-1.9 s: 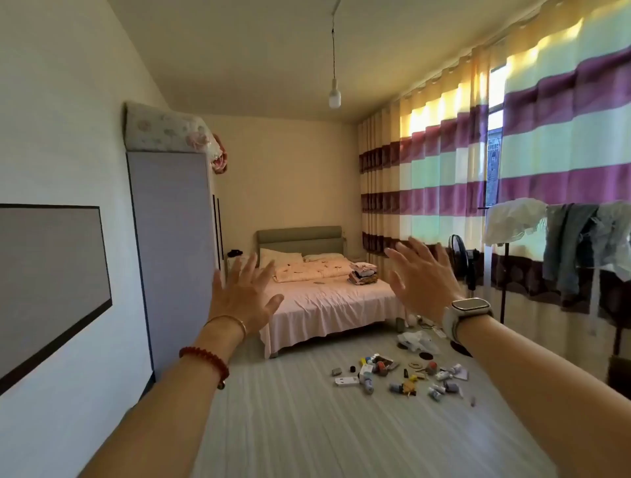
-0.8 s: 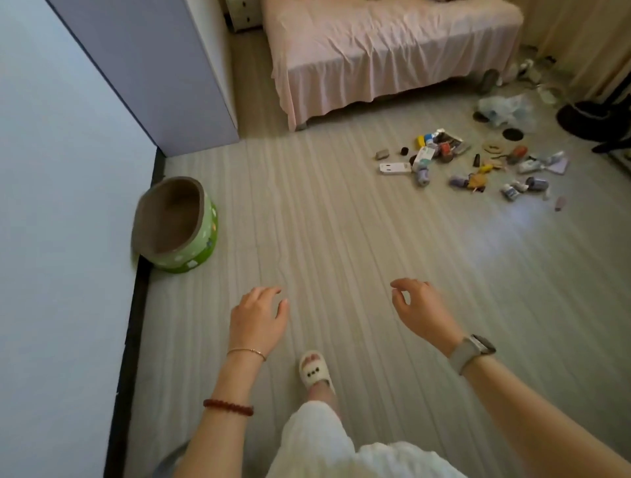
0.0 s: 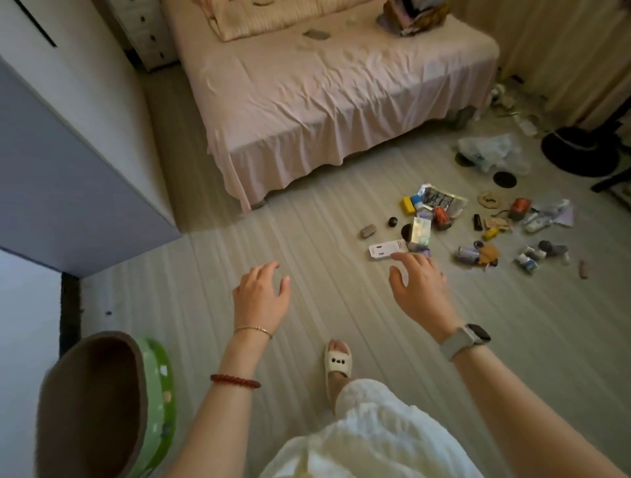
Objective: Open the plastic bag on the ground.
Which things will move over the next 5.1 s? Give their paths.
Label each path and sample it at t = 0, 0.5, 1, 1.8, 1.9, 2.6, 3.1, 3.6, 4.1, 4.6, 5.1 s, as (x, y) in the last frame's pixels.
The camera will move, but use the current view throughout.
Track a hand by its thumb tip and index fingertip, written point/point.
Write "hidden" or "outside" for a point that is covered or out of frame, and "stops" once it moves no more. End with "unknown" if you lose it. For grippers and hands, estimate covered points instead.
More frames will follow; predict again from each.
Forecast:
white plastic bag: (493, 153) (493, 153) (493, 153) (493, 153) (493, 153) (493, 153) (493, 155) (518, 141) (517, 133) (518, 129) (519, 136)
left hand: (285, 275)/(276, 261) (295, 143)/(292, 141) (357, 54)/(359, 55) (494, 17)/(497, 23) (513, 15)/(516, 21) (533, 118)/(537, 121) (524, 158)/(522, 160) (550, 128)/(548, 131) (555, 98)/(559, 93) (544, 124)/(538, 127) (549, 119)/(549, 120)
right hand: (390, 266)/(391, 251) (360, 138)/(362, 138) (403, 71)/(407, 77) (514, 36)/(519, 46) (525, 38)/(528, 49) (525, 138)/(523, 145) (511, 170)/(509, 168) (542, 150)/(546, 160) (543, 140)/(540, 142) (533, 138)/(546, 136) (534, 158)/(534, 161)

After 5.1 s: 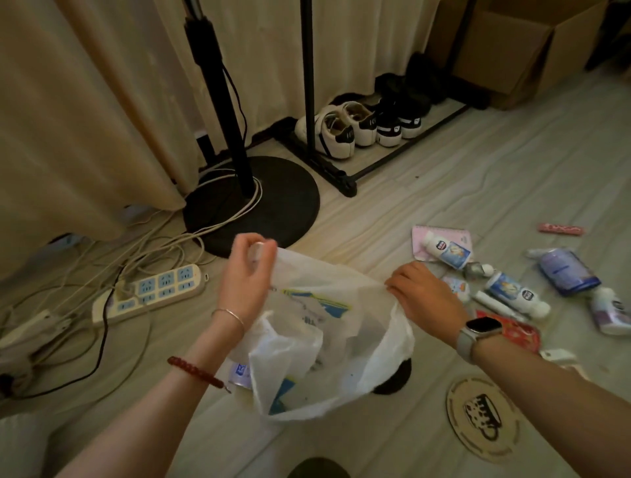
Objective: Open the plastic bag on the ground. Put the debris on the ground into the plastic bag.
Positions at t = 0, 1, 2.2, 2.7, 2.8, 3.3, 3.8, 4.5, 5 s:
white plastic bag: (320, 335) (328, 349) (340, 298) (343, 276) stops
purple drink can: (241, 376) (241, 376) (241, 376) (241, 376) (241, 376) (246, 348) (280, 261) (334, 279) (334, 283)
black round coaster: (394, 376) (394, 376) (394, 376) (394, 376) (394, 376) (371, 366) (336, 236) (378, 269) (380, 272)
dark green coaster with cup print: (318, 468) (318, 468) (318, 468) (318, 468) (318, 468) (318, 468) (318, 468) (318, 468) outside
left hand: (272, 237)/(274, 238) (250, 259)/(261, 270) (304, 238)/(305, 248) (298, 258)/(277, 229) (274, 294)/(252, 267) (264, 357)/(241, 339) (301, 275)/(262, 237) (345, 305)/(342, 283) outside/(358, 428)
right hand: (389, 287)/(388, 285) (385, 258)/(376, 262) (367, 267)/(348, 237) (361, 265)/(352, 245) (364, 312)/(358, 298) (383, 349)/(393, 338) (351, 243)/(352, 237) (391, 289)/(380, 272) (456, 401)/(430, 366)

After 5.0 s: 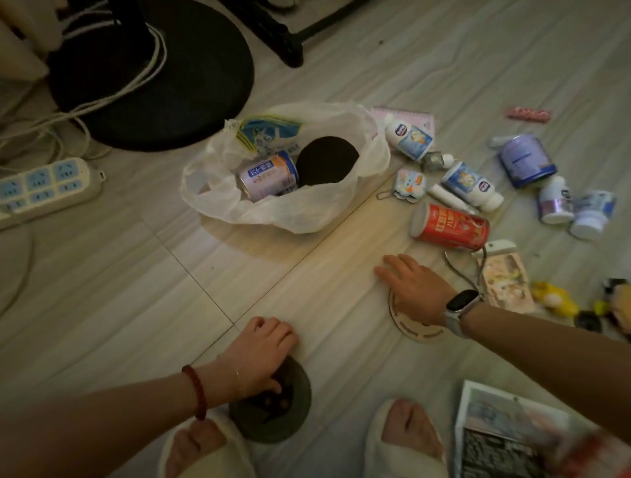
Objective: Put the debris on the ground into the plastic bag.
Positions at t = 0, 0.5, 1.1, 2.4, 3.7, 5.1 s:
dark green coaster with cup print: (271, 399) (309, 330) (283, 174) (298, 173) stops
beige coaster with cup print: (416, 313) (386, 296) (330, 168) hidden (330, 160) hidden
red can: (451, 227) (451, 227) (451, 227) (444, 224) (385, 139) (327, 182)
small cartoon keychain pouch: (409, 184) (409, 184) (409, 184) (409, 184) (326, 183) hidden
white bottle with blue label: (407, 137) (407, 137) (407, 137) (407, 137) hidden (405, 154)
white bottle with blue label: (471, 186) (471, 186) (471, 186) (471, 186) (471, 186) (454, 195)
left hand: (291, 380)/(299, 328) (304, 298)/(303, 302) (262, 170)/(256, 156) (402, 160)/(397, 147) (315, 176)/(308, 154) (402, 151)/(415, 126)
right hand: (399, 295)/(376, 265) (372, 267)/(364, 267) (349, 169)/(351, 154) (423, 226)/(427, 186) (374, 98)/(407, 92) (447, 197)/(468, 180)

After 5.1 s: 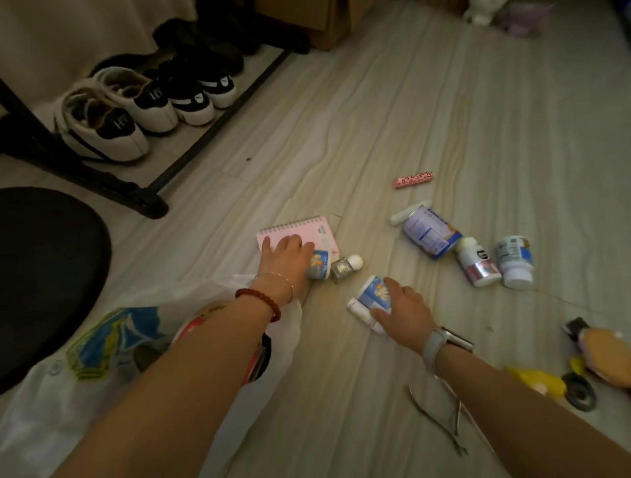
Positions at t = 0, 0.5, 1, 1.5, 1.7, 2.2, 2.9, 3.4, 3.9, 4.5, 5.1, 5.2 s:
white plastic bag: (148, 375) (148, 375) (148, 375) (194, 393) (201, 388) (231, 361) (229, 375) (229, 375) (229, 375) (229, 375) (226, 366) (230, 363)
white bottle with blue label: (314, 262) (212, 275) (204, 408) (216, 423) stops
white bottle with blue label: (379, 298) (297, 292) (236, 314) (266, 321) stops
pink spiral notebook: (298, 241) (298, 241) (298, 241) (298, 241) (298, 241) (298, 241) (298, 241) (305, 246) (279, 200) (126, 321) (214, 373) (228, 385)
slim white tube: (363, 314) (363, 314) (363, 314) (363, 314) (363, 314) hidden hidden (377, 308) (400, 267) (285, 369) hidden hidden
left hand: (305, 272)/(308, 240) (227, 291)/(197, 260) (199, 450)/(180, 418) (167, 358)/(136, 317) (148, 329)/(143, 313) (126, 278)/(132, 280) (283, 239)/(272, 216) (303, 255)/(278, 217) (256, 198)/(242, 184) (59, 313)/(55, 286) (172, 345)/(172, 316) (197, 351)/(200, 326)
right hand: (371, 305)/(386, 274) (285, 301)/(299, 272) (253, 326)/(253, 290) (255, 321)/(278, 310) (269, 311)/(281, 322) (312, 255)/(315, 221) (371, 310)/(370, 297) (388, 315)/(386, 298) (399, 286)/(403, 278) (306, 392)/(304, 360) (315, 338)/(292, 328) (321, 323)/(316, 307)

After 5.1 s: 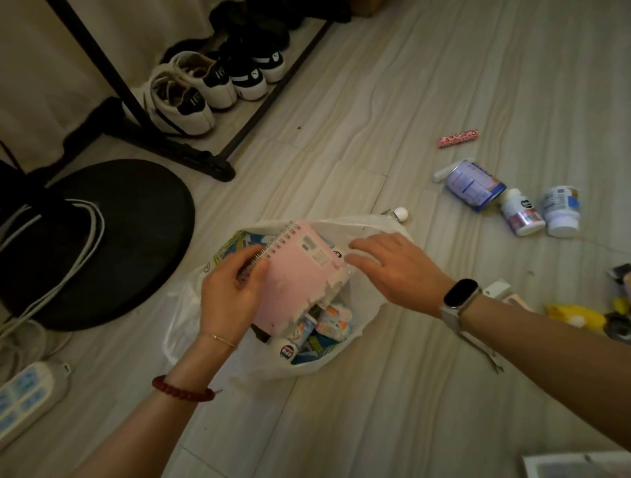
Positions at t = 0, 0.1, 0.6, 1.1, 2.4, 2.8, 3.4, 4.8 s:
white plastic bag: (286, 306) (290, 302) (289, 298) (293, 292) (302, 296) (302, 288) (307, 274) (302, 277)
pink spiral notebook: (296, 279) (305, 291) (334, 312) (345, 322) (347, 228) stops
small glass bottle with white cap: (395, 215) (395, 215) (395, 215) (395, 215) (395, 215) (395, 215) (399, 214) (339, 282)
flat peach card package: (508, 298) (508, 298) (508, 298) (508, 298) (508, 298) (508, 298) (503, 311) (373, 253)
left hand: (266, 256)/(263, 238) (282, 263)/(281, 249) (310, 291)/(309, 282) (365, 369)/(352, 341) (303, 260)/(299, 230) (294, 227)/(292, 211) (410, 220)/(395, 201) (359, 314)/(344, 295)
right hand: (370, 264)/(351, 253) (375, 249)/(371, 235) (393, 223)/(389, 221) (418, 207)/(408, 210) (386, 265)/(372, 241) (370, 258)/(362, 234) (476, 325)/(508, 281) (354, 250)/(385, 211)

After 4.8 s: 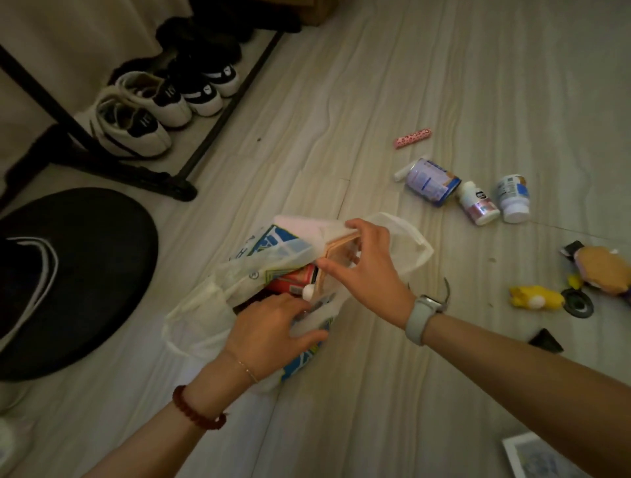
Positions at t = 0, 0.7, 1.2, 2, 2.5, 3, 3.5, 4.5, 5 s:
flat peach card package: (337, 261) (310, 297) (310, 297) (310, 297) (310, 297) (310, 297) (310, 297) hidden hidden
metal nippers: (439, 294) (432, 306) (463, 275) (328, 297) hidden hidden hidden hidden hidden
yellow toy figure: (536, 298) (536, 298) (536, 298) (536, 298) (536, 298) (541, 293) (360, 269) (365, 299) (365, 299)
black cosmetic tube: (545, 341) (545, 341) (545, 341) (545, 341) (524, 350) (557, 366) (409, 280) (385, 282) (375, 283)
orange plush keychain: (602, 268) (602, 268) (602, 268) (602, 268) (602, 268) (602, 268) (602, 268) (594, 265) (576, 275)
left hand: (327, 326)/(314, 307) (345, 340)/(335, 329) (358, 314)/(343, 320) (321, 313)/(310, 315) (509, 288)/(507, 270) (541, 306)/(542, 280) (360, 286)/(351, 270) (442, 248)/(452, 219) (428, 207)/(441, 181)
right hand: (317, 261)/(344, 219) (421, 324)/(444, 318) (459, 296)/(453, 302) (364, 283)/(348, 261) (532, 329)/(565, 338) (573, 349)/(581, 349) (423, 268)/(430, 259) (568, 282)/(609, 254) (569, 287)/(597, 263)

